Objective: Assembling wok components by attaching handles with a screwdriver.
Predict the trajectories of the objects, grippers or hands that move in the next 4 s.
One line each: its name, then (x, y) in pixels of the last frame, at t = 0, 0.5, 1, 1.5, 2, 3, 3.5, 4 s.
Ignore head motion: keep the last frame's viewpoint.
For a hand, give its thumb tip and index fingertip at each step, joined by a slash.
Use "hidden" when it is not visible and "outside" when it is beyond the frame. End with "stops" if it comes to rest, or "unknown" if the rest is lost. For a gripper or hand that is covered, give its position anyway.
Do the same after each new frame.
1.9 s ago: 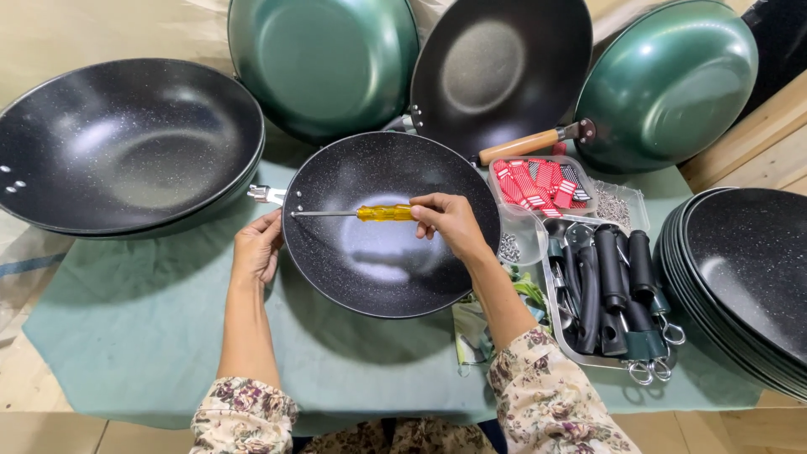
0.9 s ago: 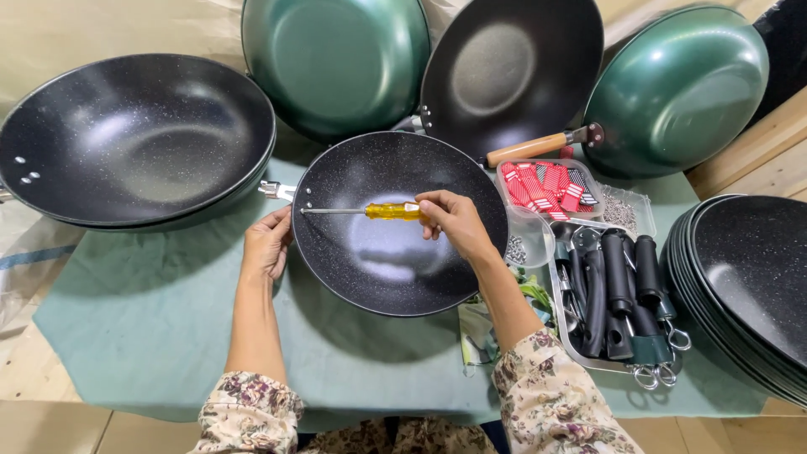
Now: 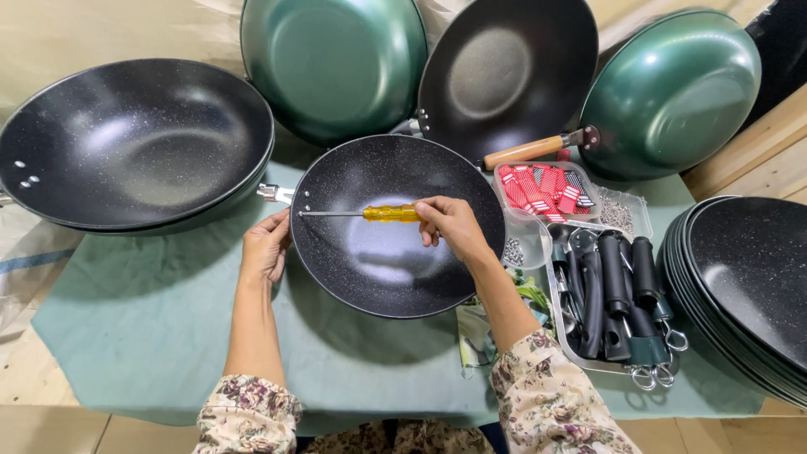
yellow-handled screwdriver: (376, 214) (375, 214) (375, 216) (375, 211) (440, 223) (549, 318) (539, 324) (542, 318)
green patterned cloth: (487, 328) (487, 328) (487, 328) (487, 328) (487, 328) (487, 328) (520, 332) (509, 333)
left hand: (292, 216)/(293, 210) (292, 216)/(292, 211) (292, 216)/(291, 211) (289, 218)/(289, 205) (427, 241)/(432, 218) (549, 334)/(555, 317) (502, 307)/(505, 283) (434, 316)/(461, 301)
right hand: (416, 206)/(413, 206) (416, 205)/(412, 207) (415, 208)/(414, 211) (415, 204)/(412, 199) (488, 234)/(485, 222) (548, 352)/(556, 340) (527, 349)/(528, 335) (527, 307)/(523, 296)

